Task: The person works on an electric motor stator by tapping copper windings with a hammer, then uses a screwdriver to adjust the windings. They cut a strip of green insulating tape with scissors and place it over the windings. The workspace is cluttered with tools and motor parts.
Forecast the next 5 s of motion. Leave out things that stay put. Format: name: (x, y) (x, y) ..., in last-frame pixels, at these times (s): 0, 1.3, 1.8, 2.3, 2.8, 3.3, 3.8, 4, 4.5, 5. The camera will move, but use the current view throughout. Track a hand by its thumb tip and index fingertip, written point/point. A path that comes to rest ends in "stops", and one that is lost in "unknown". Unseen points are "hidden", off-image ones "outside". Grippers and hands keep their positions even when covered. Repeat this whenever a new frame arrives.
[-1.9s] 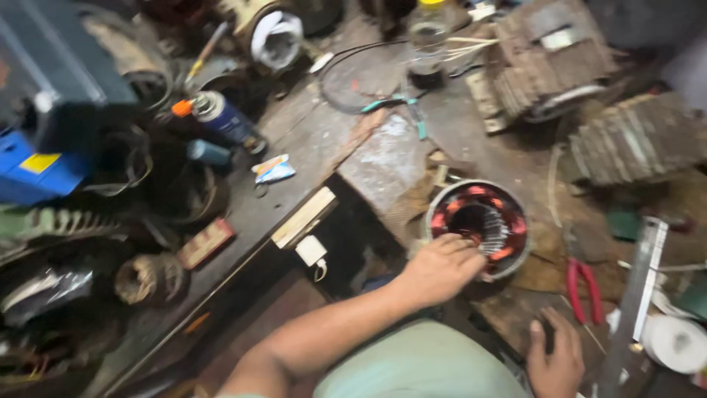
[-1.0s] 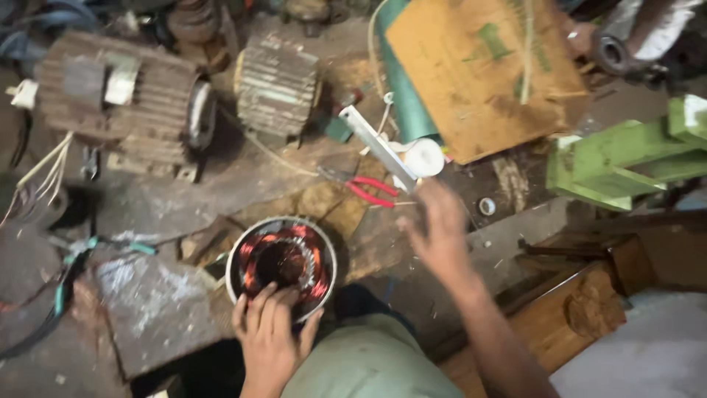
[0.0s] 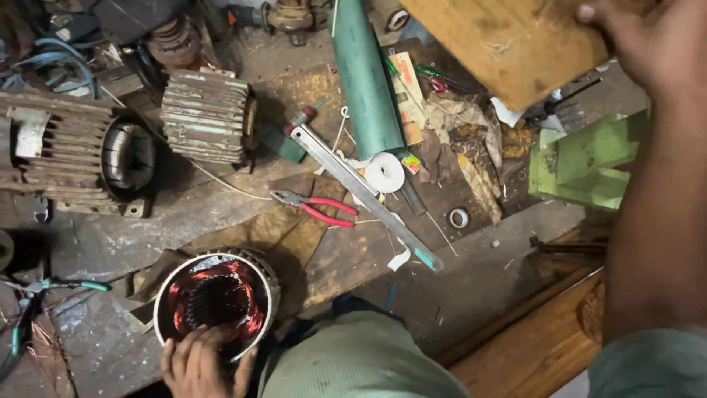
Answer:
motor stator with copper windings: (214, 306) (214, 306) (214, 306) (214, 306) (242, 288) (239, 297) stops
cardboard box of cloth strips: (519, 39) (452, 50) (407, 100) stops
red-handled screwdriver: hidden hidden hidden hidden (374, 287) (331, 314) (194, 349) (142, 264) outside (338, 379)
left hand: (253, 345)/(225, 331) (283, 311)/(253, 301) (279, 300)/(264, 283) (272, 311)/(258, 298) (269, 342)/(232, 325) (265, 355)/(230, 336) (264, 355)/(229, 337) (263, 358)/(228, 338) (263, 357)/(230, 333) (263, 361)/(239, 334)
right hand: (592, 22)/(611, 4) (494, 40)/(487, 46) unknown

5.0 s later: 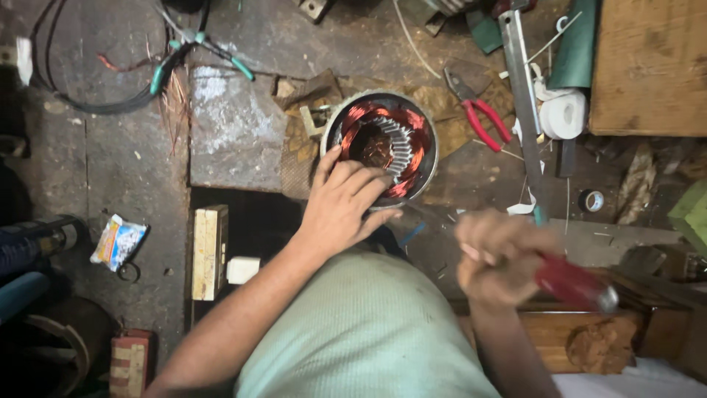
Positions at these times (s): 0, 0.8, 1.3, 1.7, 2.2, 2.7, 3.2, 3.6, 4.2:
motor stator with copper windings: (380, 148) (369, 149) (383, 144) (382, 145) (382, 147) (390, 142) (403, 136) (398, 135) (393, 133)
red-handled screwdriver: (525, 265) (378, 113) (458, 220) (514, 164) (496, 187) (634, 134) (611, 113) (573, 106) (475, 157)
left hand: (398, 216)/(387, 181) (391, 214)/(381, 181) (393, 215)/(392, 182) (393, 215)/(393, 183) (394, 215)/(395, 187) (405, 195)/(405, 169) (429, 120)/(448, 98) (425, 113)/(436, 95) (418, 115)/(425, 99)
right hand: (520, 269)/(512, 247) (345, 118)/(364, 124) (421, 201)/(436, 207) (484, 123)/(484, 141) (453, 143)/(468, 151) outside/(642, 115) outside/(600, 106) (609, 163)/(543, 114) (432, 173)/(457, 160)

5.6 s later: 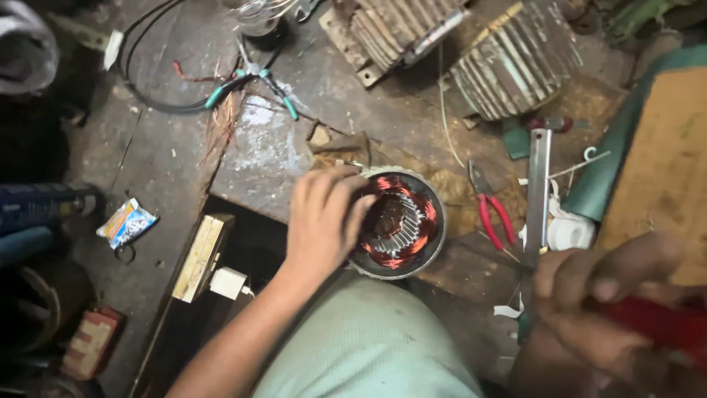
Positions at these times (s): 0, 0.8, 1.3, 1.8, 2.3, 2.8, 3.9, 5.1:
motor stator with copper windings: (391, 222) (394, 210) (396, 204) (393, 208) (402, 204) (402, 206) (401, 209) (392, 224)
red-handled screwdriver: (608, 315) (486, 217) (515, 143) (479, 183) (535, 153) (521, 204) (518, 159) (567, 260)
left hand: (376, 206)/(365, 183) (388, 190)/(374, 172) (386, 184)/(373, 172) (388, 189)/(375, 172) (389, 189)/(377, 174) (388, 186)/(377, 169) (386, 189)/(375, 174) (303, 206)/(304, 193)
right hand: (665, 353)/(658, 291) (492, 235)/(465, 216) (523, 161)/(481, 152) (479, 210)/(466, 203) (610, 155)/(532, 153) (567, 188)/(522, 194) (565, 141)/(529, 162) (649, 283)/(586, 241)

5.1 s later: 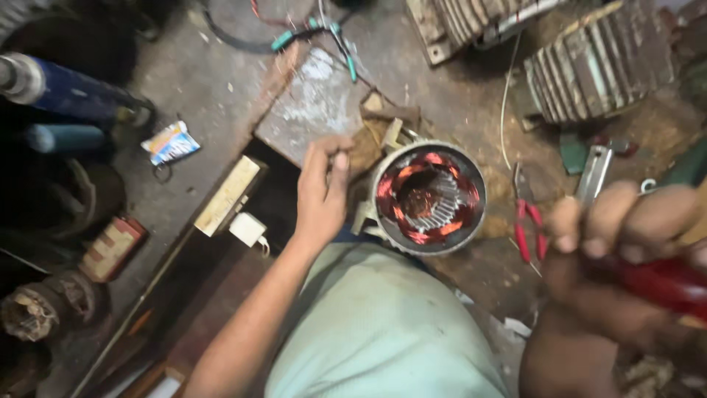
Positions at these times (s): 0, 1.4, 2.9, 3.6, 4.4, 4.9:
motor stator with copper windings: (428, 198) (415, 201) (407, 196) (391, 196) (429, 208) (436, 211)
red-handled screwdriver: (613, 271) (265, 305) (433, 260) (387, 274) (514, 350) (607, 306)
left hand: (343, 158)/(346, 147) (410, 135)/(416, 131) (403, 131)/(413, 128) (379, 177)/(390, 155) (436, 167)/(453, 99) (421, 153)/(418, 129)
right hand: outside/(641, 255) (293, 333)/(305, 297) (514, 347)/(460, 253) (400, 321)/(401, 276) (502, 354)/(509, 335) (592, 315)/(631, 316)

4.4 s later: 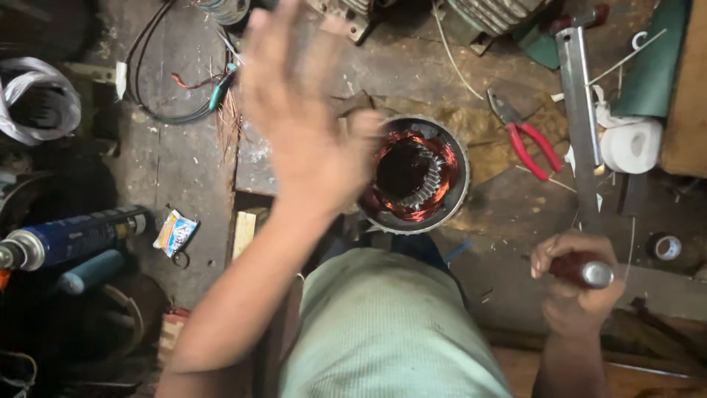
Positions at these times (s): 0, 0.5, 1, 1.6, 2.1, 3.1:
motor stator with copper windings: (411, 175) (426, 170) (426, 164) (416, 165) (415, 165) (412, 177)
red-handled screwdriver: (568, 266) (643, 179) (470, 119) stops
left hand: (399, 133)/(380, 62) (385, 124)/(371, 103) (398, 164)/(360, 129) (394, 148)/(376, 117) (386, 197)/(391, 167) (416, 174)/(436, 143)
right hand: (557, 276)/(560, 252) (635, 196)/(679, 178) (495, 154)/(494, 142) (491, 157)/(485, 142) (477, 165)/(475, 139) (511, 217)/(523, 194)

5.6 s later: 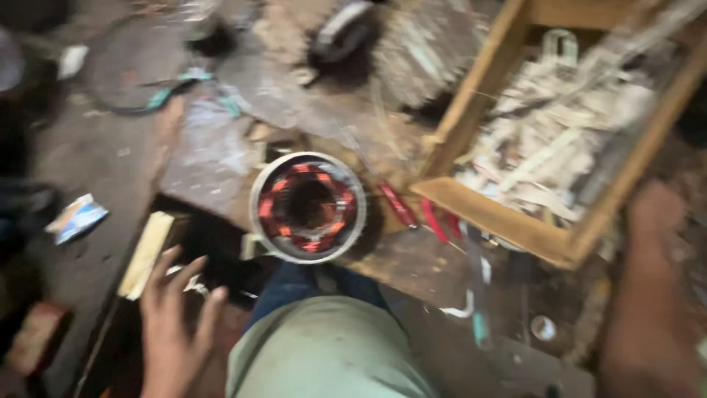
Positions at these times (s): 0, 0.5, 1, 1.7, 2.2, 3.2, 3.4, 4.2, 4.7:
motor stator with copper windings: (308, 208) (308, 208) (302, 211) (288, 214) (288, 214) (288, 217) (287, 215) (300, 212) (301, 210)
long green-handled screwdriver: hidden hidden (511, 382) outside outside (336, 237) (318, 336) (460, 382) (464, 395)
left hand: (220, 296)/(198, 263) (238, 277)/(229, 250) (321, 279)/(308, 231) (258, 278)/(264, 228) (258, 278)/(264, 228) (261, 278)/(266, 221) (261, 278)/(266, 224) (308, 279)/(309, 235) (309, 276)/(313, 234)
right hand: (635, 173)/(639, 183) (586, 246)/(592, 247) (556, 387)/(578, 390) (367, 353)/(383, 354) (272, 312)/(283, 312) (278, 233)/(282, 234) (273, 271)/(279, 271) (394, 316)/(415, 314) (408, 327)/(429, 325)

